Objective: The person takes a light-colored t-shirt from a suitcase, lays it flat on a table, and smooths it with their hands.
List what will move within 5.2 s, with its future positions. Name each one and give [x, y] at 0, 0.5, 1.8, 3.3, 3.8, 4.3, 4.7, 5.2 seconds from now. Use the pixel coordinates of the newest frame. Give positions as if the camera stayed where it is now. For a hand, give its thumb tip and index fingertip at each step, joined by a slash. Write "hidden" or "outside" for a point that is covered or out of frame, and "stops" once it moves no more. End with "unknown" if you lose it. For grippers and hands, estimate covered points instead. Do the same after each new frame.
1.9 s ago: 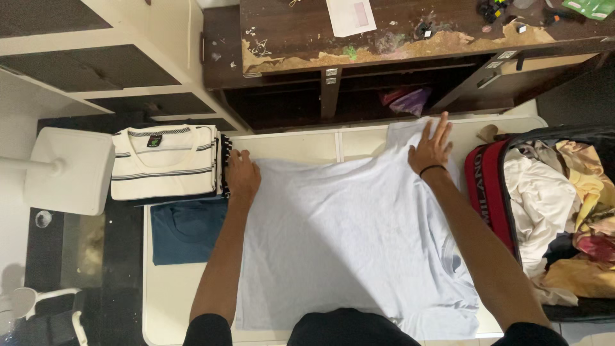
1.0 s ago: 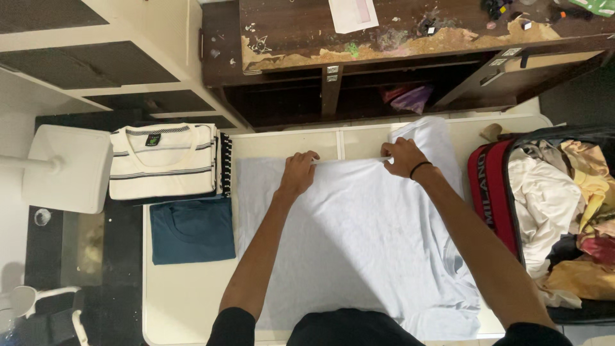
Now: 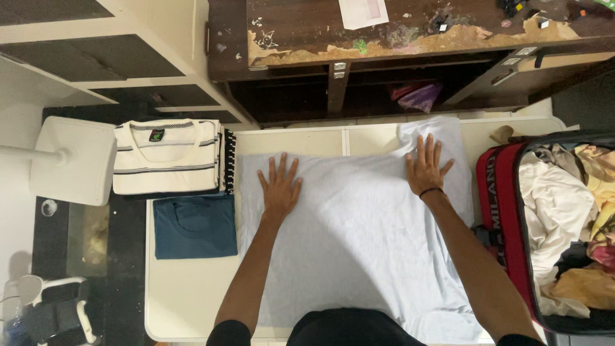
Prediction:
left hand: [299, 181]/[295, 161] [289, 176]/[279, 156] [264, 218]/[243, 209] [262, 231]/[243, 217] [299, 275]/[283, 255] [281, 322]/[264, 303] [310, 344]/[298, 321] outside/[302, 332]
right hand: [408, 157]/[421, 138] [406, 151]/[418, 131] [440, 213]/[465, 196] [397, 232]/[405, 209] [389, 270]/[395, 246] [448, 298]/[467, 278] [439, 330]/[458, 309] outside/[477, 330]

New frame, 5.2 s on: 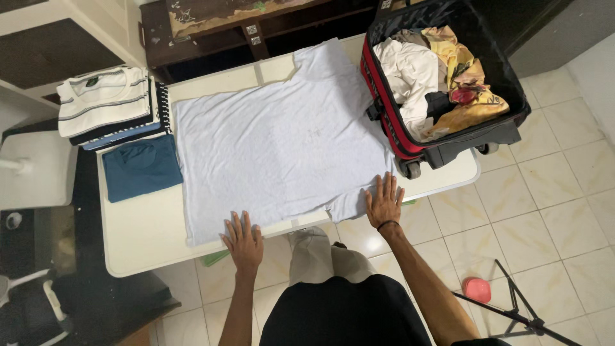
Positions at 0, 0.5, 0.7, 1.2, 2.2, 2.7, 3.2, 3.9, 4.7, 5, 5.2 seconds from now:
pale blue t-shirt: [282, 151] [282, 151] [282, 151] [282, 151] [282, 151] [282, 151] [282, 151] [282, 151] [281, 140] [282, 133] [282, 128]
left hand: [258, 228]/[244, 213] [297, 209]/[291, 190] [322, 181]/[320, 161] [358, 130]/[363, 112] [300, 101]/[298, 84] [300, 101]/[298, 84] [310, 87]/[310, 69] [333, 64]/[336, 46] [317, 33]/[314, 29] [318, 31]/[319, 23] [321, 35]/[322, 26]
right hand: [368, 194]/[380, 176] [364, 179]/[375, 161] [361, 164]/[372, 147] [367, 149]/[383, 136] [355, 136]/[371, 122] [328, 103]/[335, 85] [334, 98]/[342, 81] stops

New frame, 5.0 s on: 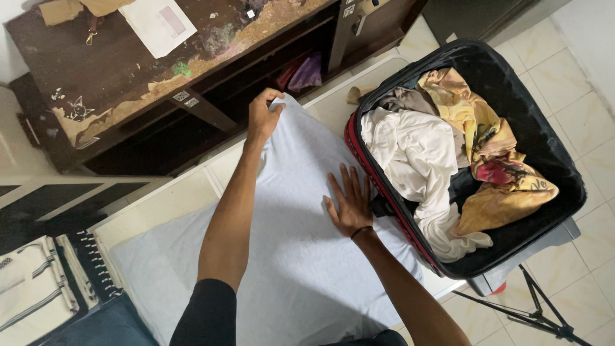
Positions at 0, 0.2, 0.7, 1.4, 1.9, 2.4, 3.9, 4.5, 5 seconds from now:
left hand: [284, 105]/[284, 95] [291, 113]/[290, 102] [326, 148]/[328, 125] [294, 135]/[291, 109] [291, 139]/[288, 115] [334, 172]/[340, 149] [213, 217]/[196, 199] [170, 233]/[145, 225] [162, 236]/[137, 226]

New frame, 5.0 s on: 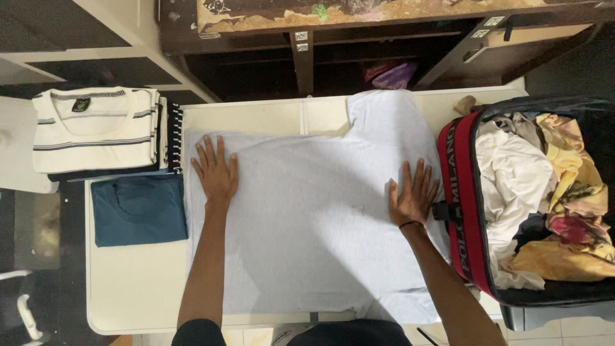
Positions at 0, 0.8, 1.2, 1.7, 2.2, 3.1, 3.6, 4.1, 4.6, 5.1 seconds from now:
left hand: [234, 155]/[218, 137] [244, 251]/[229, 230] [237, 287]/[223, 266] [274, 293]/[262, 271] [303, 313]/[295, 289] outside/[369, 330] [343, 337]/[341, 312] outside/[283, 322] [317, 295]/[308, 272] [232, 292]/[214, 275]
right hand: [392, 183]/[407, 162] [364, 223]/[372, 197] [377, 279]/[385, 253] [359, 293]/[366, 269] [382, 300]/[391, 278] [410, 312]/[427, 291] [370, 316]/[379, 290] [356, 317]/[371, 285] [338, 300]/[346, 274] [334, 300]/[342, 273]

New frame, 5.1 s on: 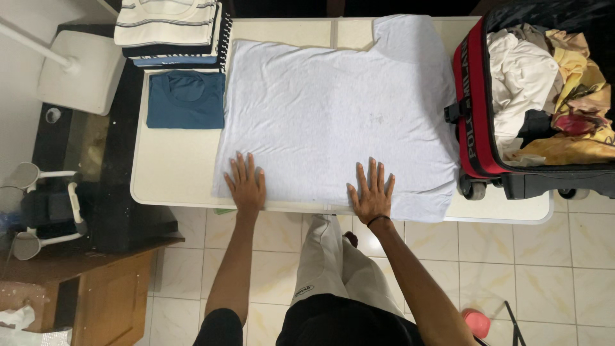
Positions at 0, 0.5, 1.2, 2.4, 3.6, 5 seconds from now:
left hand: [262, 172]/[249, 156] [333, 184]/[327, 163] [279, 175]/[267, 157] [281, 132]/[270, 115] [290, 69]/[280, 52] [324, 146]/[317, 125]
right hand: [350, 187]/[360, 165] [349, 185]/[357, 163] [423, 175]/[445, 160] [405, 128]/[421, 110] [400, 80]/[412, 62] [404, 161]/[416, 140]

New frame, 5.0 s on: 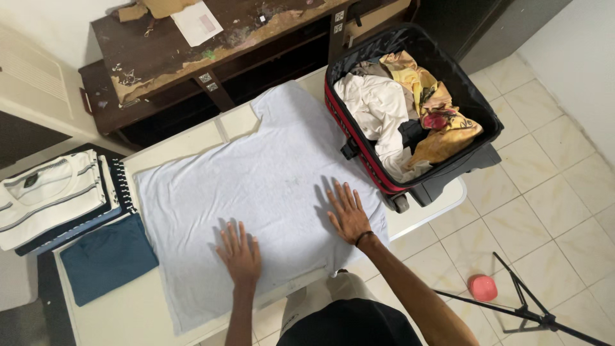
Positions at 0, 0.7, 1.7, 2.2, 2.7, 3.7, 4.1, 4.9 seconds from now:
left hand: [254, 238]/[238, 222] [272, 261]/[256, 243] [252, 257]/[233, 242] [207, 268]/[182, 261] [226, 242]/[204, 229] [269, 202]/[256, 185] [253, 202]/[235, 187] [256, 198]/[239, 181]
right hand: [330, 213]/[330, 190] [348, 221]/[354, 197] [327, 219]/[329, 196] [336, 195]/[341, 172] [311, 192]/[313, 169] [273, 188]/[270, 168] [297, 167]/[299, 146] [275, 174]/[276, 153]

